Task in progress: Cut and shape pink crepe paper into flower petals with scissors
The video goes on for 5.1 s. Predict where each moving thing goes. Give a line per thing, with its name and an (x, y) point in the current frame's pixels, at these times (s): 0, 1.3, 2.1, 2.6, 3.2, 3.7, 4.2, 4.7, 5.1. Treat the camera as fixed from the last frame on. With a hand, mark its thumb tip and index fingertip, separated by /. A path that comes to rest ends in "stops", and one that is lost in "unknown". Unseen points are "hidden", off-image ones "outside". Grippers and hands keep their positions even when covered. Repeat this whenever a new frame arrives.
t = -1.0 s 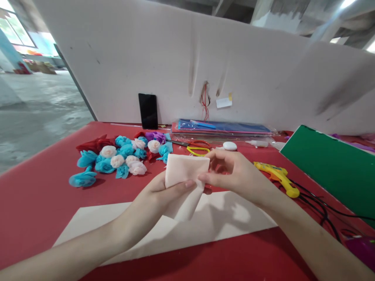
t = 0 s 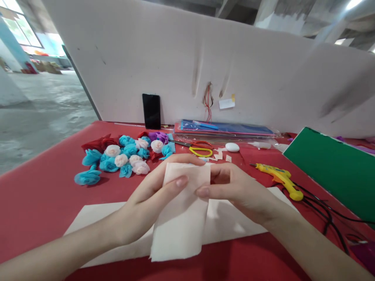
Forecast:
folded pale pink crepe paper: (183, 211) (186, 215) (186, 220) (187, 216) (187, 212) (187, 219) (189, 222) (192, 176) (189, 175)
left hand: (188, 175)/(197, 165) (202, 188)/(203, 150) (189, 180)/(199, 176) (189, 189)/(191, 192) (192, 178)/(200, 155) (191, 176)/(207, 164) (193, 194)/(206, 189) (179, 158)/(175, 155) (178, 160)/(175, 156)
right hand: (196, 198)/(193, 191) (191, 194)/(188, 191) (191, 194)/(187, 193) (194, 197)/(198, 195) (191, 194)/(187, 193) (189, 195)/(187, 194) (193, 199)/(193, 195) (200, 171)/(199, 168) (201, 175)/(200, 170)

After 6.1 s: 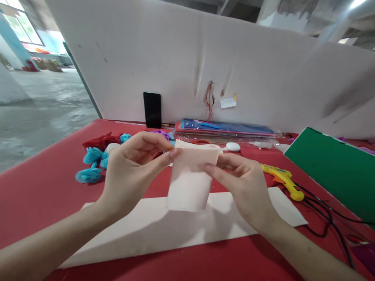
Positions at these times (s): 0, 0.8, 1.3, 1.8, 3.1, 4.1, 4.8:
folded pale pink crepe paper: (192, 176) (197, 179) (198, 189) (192, 201) (211, 193) (221, 180) (203, 201)
left hand: (178, 152)/(172, 150) (189, 166)/(178, 186) (196, 178)/(191, 185) unknown
right hand: (202, 166)/(200, 160) (205, 170)/(203, 158) (204, 176)/(201, 176) (201, 195)/(203, 200) (205, 161)/(217, 175) (222, 145)/(230, 162) (212, 151)/(214, 173)

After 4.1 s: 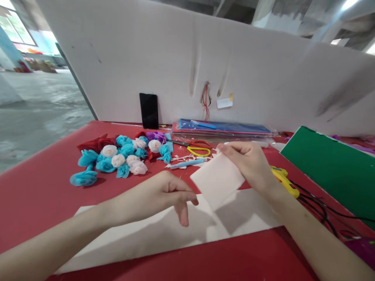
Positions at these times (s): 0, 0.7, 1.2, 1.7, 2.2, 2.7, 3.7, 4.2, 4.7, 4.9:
folded pale pink crepe paper: (217, 180) (199, 201) (204, 195) (200, 188) (199, 208) (199, 195) (183, 191) (183, 191) (192, 178) (190, 179)
left hand: (198, 195)/(194, 224) (204, 189)/(190, 213) (202, 198)/(170, 209) (203, 196)/(196, 217) (181, 195)/(196, 184) unknown
right hand: (217, 146)/(226, 161) (208, 151)/(210, 173) (203, 163)/(208, 176) (207, 157)/(206, 168) (200, 165)/(200, 179) (194, 176)/(188, 185) (195, 180)/(177, 178) (193, 183)/(175, 177) (202, 173)/(186, 166) (206, 175)/(188, 167)

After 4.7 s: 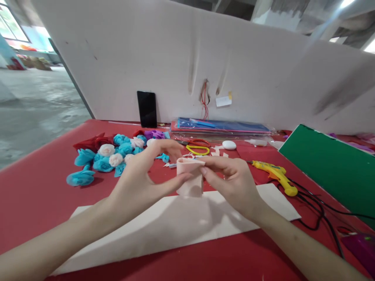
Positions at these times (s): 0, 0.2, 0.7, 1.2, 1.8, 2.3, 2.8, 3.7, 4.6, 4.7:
folded pale pink crepe paper: (190, 176) (189, 177) (194, 175) (197, 172) (197, 173) (202, 207) (205, 206) (194, 180) (192, 191) (187, 195)
left hand: (188, 170)/(183, 159) (188, 169)/(186, 172) (184, 170)/(189, 165) (179, 167)/(182, 174) (185, 167)/(185, 176) (191, 216)/(189, 207) (193, 203)/(196, 208) (191, 175)/(195, 166) (189, 170)/(181, 181) (186, 166)/(177, 183)
right hand: (201, 172)/(184, 165) (205, 174)/(187, 165) (211, 170)/(193, 164) (212, 172)/(196, 169) (211, 171)/(194, 168) (200, 186)/(191, 189) (203, 186)/(192, 181) (206, 172)/(192, 164) (196, 171)/(190, 176) (195, 170)/(190, 176)

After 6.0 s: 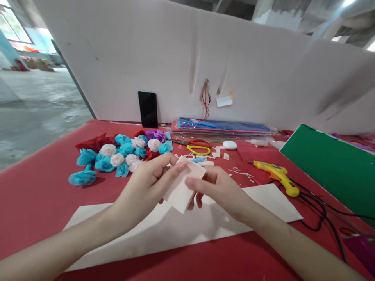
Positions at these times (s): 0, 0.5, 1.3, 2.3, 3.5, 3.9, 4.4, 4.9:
folded pale pink crepe paper: (185, 184) (181, 175) (181, 169) (190, 193) (191, 198) (190, 196) (189, 193) (196, 184)
scissors with yellow and red handles: (194, 145) (194, 145) (194, 145) (194, 145) (194, 145) (195, 142) (229, 143) (224, 173)
left hand: (186, 164)/(177, 183) (179, 158)/(173, 173) (189, 168)/(192, 188) (208, 197)/(211, 212) (196, 192)/(208, 205) (198, 192)/(207, 204) (197, 188)/(207, 194) (196, 185)/(197, 179)
right hand: (181, 183)/(181, 196) (167, 210)/(166, 194) (181, 178)/(183, 188) (192, 175)/(188, 183) (191, 147)/(191, 142) (195, 142)/(195, 138) (209, 157)/(212, 166) (194, 191)/(204, 172)

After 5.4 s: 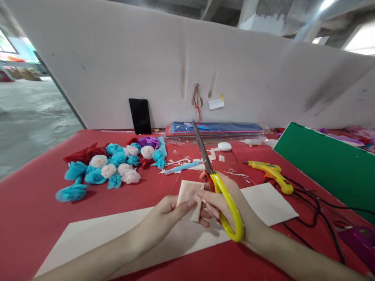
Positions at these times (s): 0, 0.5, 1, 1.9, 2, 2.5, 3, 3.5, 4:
folded pale pink crepe paper: (190, 200) (189, 204) (191, 199) (171, 163) (170, 162) (172, 164) (173, 165) (173, 163) (173, 161)
scissors with yellow and red handles: (214, 178) (220, 173) (223, 172) (212, 197) (211, 199) stops
right hand: (194, 190)/(204, 189) (198, 185)/(206, 176) (200, 184)/(210, 174) (195, 204)/(190, 198) (196, 201)/(190, 200) (195, 200)/(188, 203) (198, 203)/(190, 206) (198, 205)/(191, 212) (197, 203)/(196, 223)

